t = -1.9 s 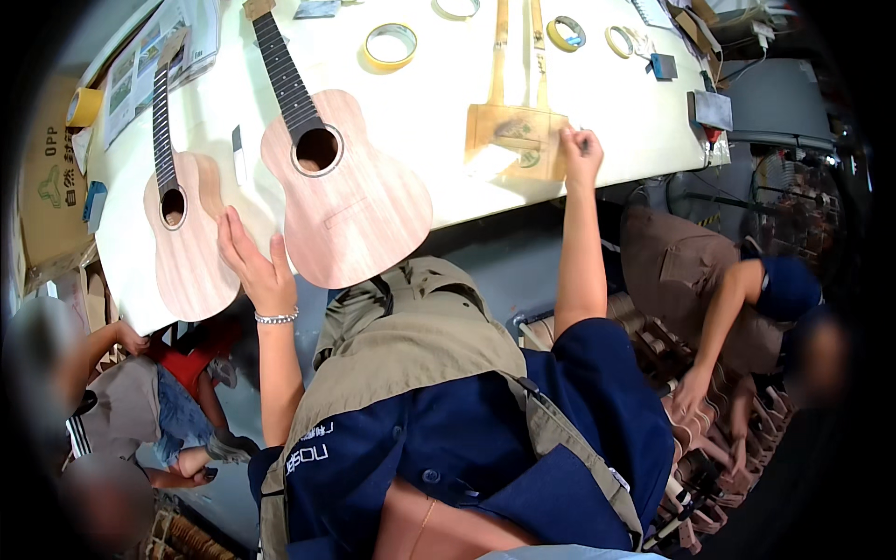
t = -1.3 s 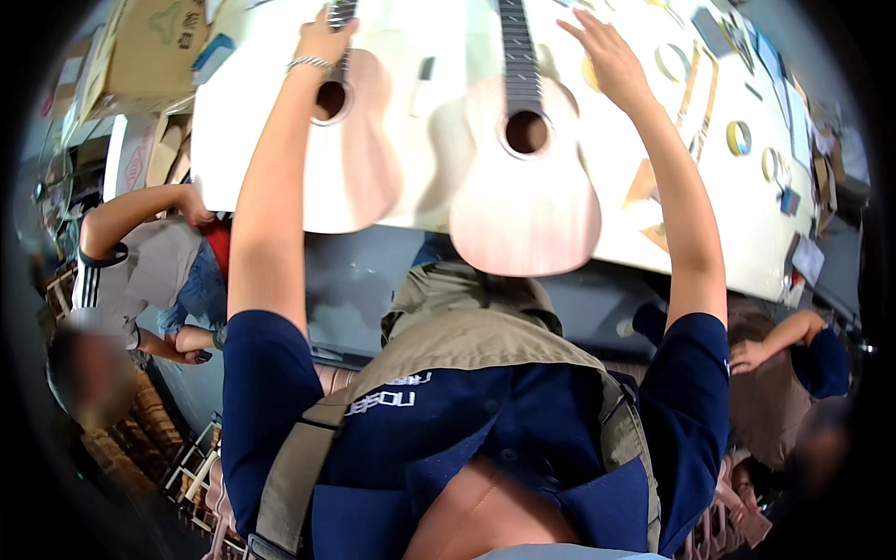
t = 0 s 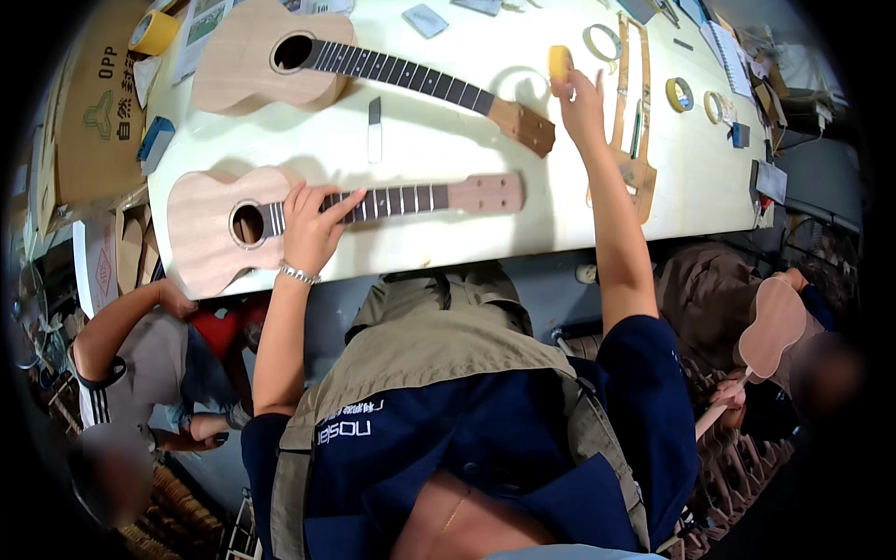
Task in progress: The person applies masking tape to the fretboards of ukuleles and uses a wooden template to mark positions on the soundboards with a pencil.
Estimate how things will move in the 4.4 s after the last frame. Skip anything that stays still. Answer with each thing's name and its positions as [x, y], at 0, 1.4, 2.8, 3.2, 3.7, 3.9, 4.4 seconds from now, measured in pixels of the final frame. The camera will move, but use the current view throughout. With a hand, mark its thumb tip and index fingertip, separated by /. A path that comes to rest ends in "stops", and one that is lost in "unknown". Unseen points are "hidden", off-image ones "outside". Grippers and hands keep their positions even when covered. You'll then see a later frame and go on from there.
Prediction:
yellow masking tape roll: [561, 67] [549, 186] [550, 190] [548, 190] [531, 181] stops
flat blade with white grip: [374, 129] [374, 129] [374, 129] [374, 129] [371, 114] [350, 138] [444, 183]
left hand: [340, 222]/[360, 193] [257, 207]/[215, 189] [328, 226]/[277, 185] [331, 228]/[279, 187] [372, 129]/[350, 124] [362, 142]/[344, 143] [452, 199]/[433, 163]
right hand: [558, 79]/[553, 77] [514, 179]/[569, 150] [515, 182]/[568, 155] [508, 182]/[555, 155] [493, 171]/[512, 142] [491, 170]/[505, 143] [493, 170]/[498, 147]

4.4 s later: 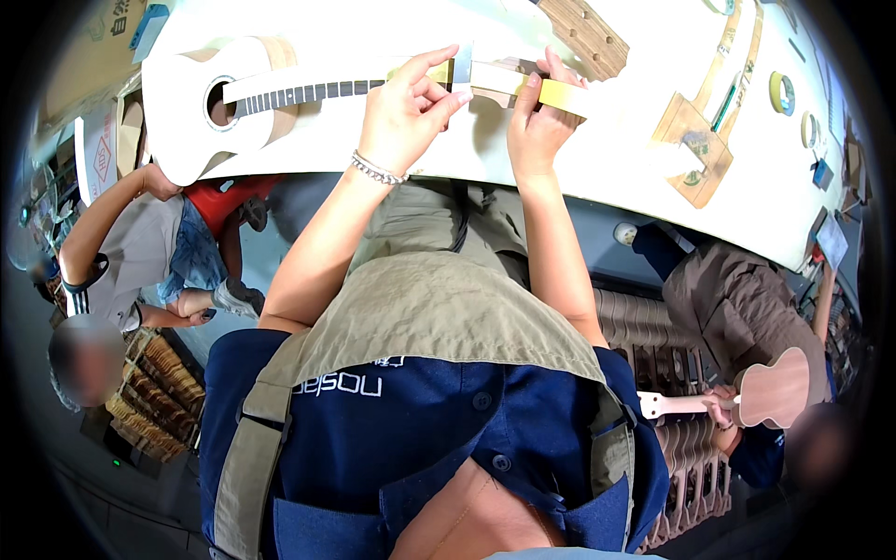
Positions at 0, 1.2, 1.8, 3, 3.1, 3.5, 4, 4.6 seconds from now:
yellow masking tape roll: [577, 101] [606, 101] [598, 96] [583, 97] [584, 97] [611, 134] [570, 29] [672, 112]
flat blade with white grip: [461, 77] [442, 122] [442, 122] [461, 76] [461, 76] [425, 28] stops
left hand: [468, 99]/[454, 51] [246, 96]/[238, 96] [269, 120]/[225, 92] [465, 94]/[450, 45] [467, 95]/[454, 45] [435, 48]/outside outside outside
right hand: [534, 76]/[547, 51] [556, 77]/[640, 46] [553, 77]/[646, 58] [532, 76]/[577, 46] [532, 76]/[573, 47] [522, 104]/[543, 79] [613, 59]/[635, 30] [641, 82]/[665, 84]

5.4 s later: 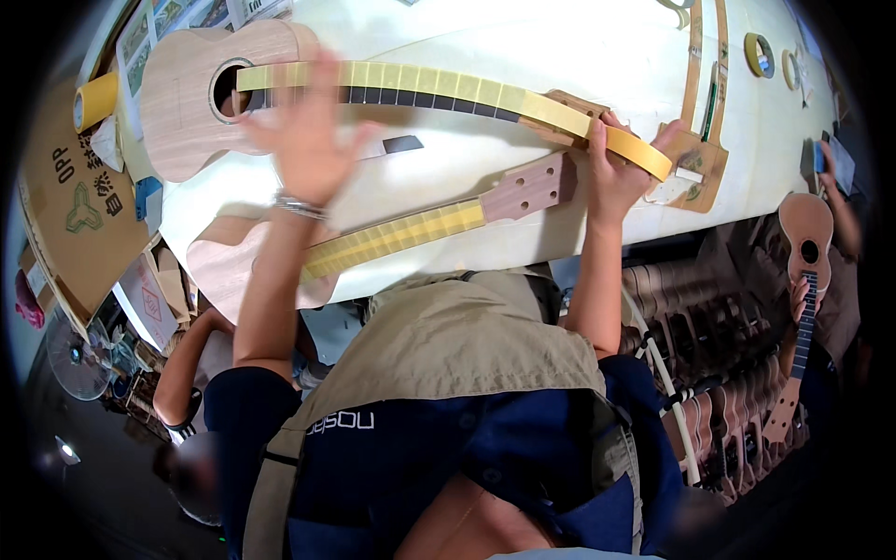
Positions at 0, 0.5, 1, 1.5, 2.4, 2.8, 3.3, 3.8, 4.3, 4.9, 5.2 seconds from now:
yellow masking tape roll: [637, 153] [633, 144] [631, 145] [636, 232] [634, 137] [628, 137] [614, 134] [619, 130] [616, 136] [640, 18] [613, 20]
flat blade with white grip: [388, 146] [388, 165] [495, 102] [502, 90] [463, 169] [463, 169] [463, 169] [450, 165] [497, 95] [476, 132] [476, 132]
left hand: [391, 126]/[353, 57] [381, 159]/[378, 137] [500, 118]/[489, 62] [496, 124]/[503, 78] [254, 82]/[245, 78] [251, 75]/[203, 70] [384, 134]/[343, 66] [434, 162]/[429, 151] [509, 112]/[498, 64] [467, 138]/[485, 90] [529, 95]/[536, 23]
right hand: [598, 123]/[673, 123] [592, 113]/[652, 107] [588, 112]/[630, 93] [558, 194]/[593, 180] [590, 107]/[677, 98] [582, 108]/[670, 101] [563, 101]/[650, 91] [576, 111]/[626, 83] [571, 110]/[610, 80] [609, 52]/[617, 26] [531, 105]/[542, 58]

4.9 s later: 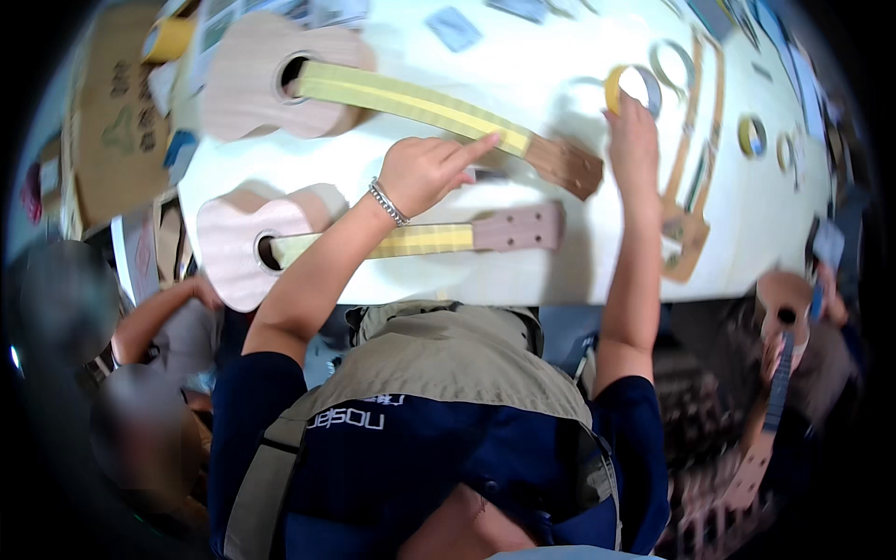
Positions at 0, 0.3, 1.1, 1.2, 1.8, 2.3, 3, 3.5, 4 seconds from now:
yellow masking tape roll: [633, 92] [612, 94] stops
gray-blue sanding block: [452, 28] [452, 28] [391, 50] [352, 123] [404, 105] [449, 93] [291, 270] [333, 237] [388, 200]
left hand: [469, 177]/[492, 137] [526, 145]/[541, 84] [288, 118]/[254, 102] [285, 116]/[255, 99] [284, 120]/[256, 102] [329, 121]/[323, 127] [232, 263]/[225, 249] [251, 248]/[241, 241] [291, 240]/[290, 243]
right hand: [603, 122]/[613, 99] [530, 159]/[545, 120] [381, 72]/[378, 41] [358, 128]/[337, 104] [328, 118]/[310, 113] [459, 94]/[447, 80] [315, 274]/[293, 264] [300, 245]/[290, 239] [404, 204]/[389, 194]

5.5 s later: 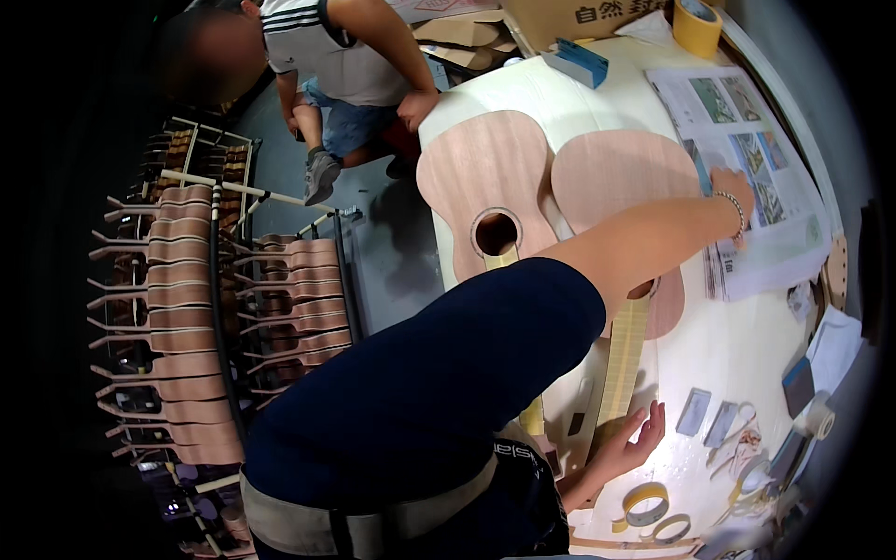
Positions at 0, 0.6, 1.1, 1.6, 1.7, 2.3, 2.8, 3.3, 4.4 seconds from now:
newspaper sheet: [749, 175] [732, 215] [740, 213] [741, 208] [745, 204] [759, 176] [836, 318] [534, 337] [630, 259]
left hand: [743, 241]/[738, 202] [741, 222]/[746, 197] [723, 267]/[742, 261] [718, 248]/[725, 245] [725, 250]/[731, 245] [759, 213]/[746, 197] [770, 276]/[789, 299] [453, 374]/[492, 249] [626, 243]/[698, 228]
right hand: [647, 411]/[657, 403] [639, 411]/[652, 403] [640, 411]/[653, 404] [640, 411]/[652, 404] [640, 412]/[651, 405] [640, 414]/[647, 407] [698, 397]/[731, 457] [573, 337]/[559, 307] [634, 389]/[629, 393]

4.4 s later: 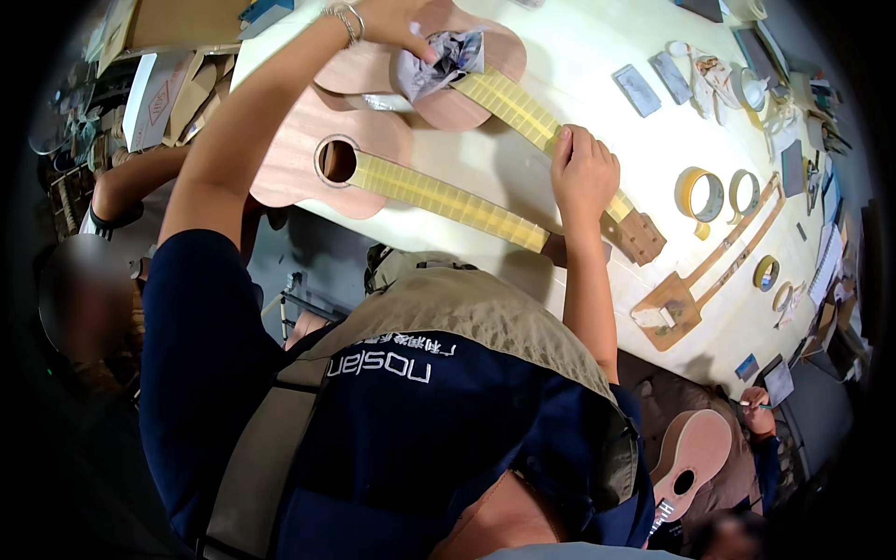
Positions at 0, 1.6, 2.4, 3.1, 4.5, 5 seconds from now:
newspaper sheet: hidden outside outside outside outside [333, 227]
left hand: [427, 57]/outside outside outside outside unknown
right hand: [566, 130]/[567, 137] [561, 142]/[565, 138] [553, 141]/[560, 148] [552, 126]/[561, 139] [559, 118]/[582, 101] [366, 237]/[337, 253]

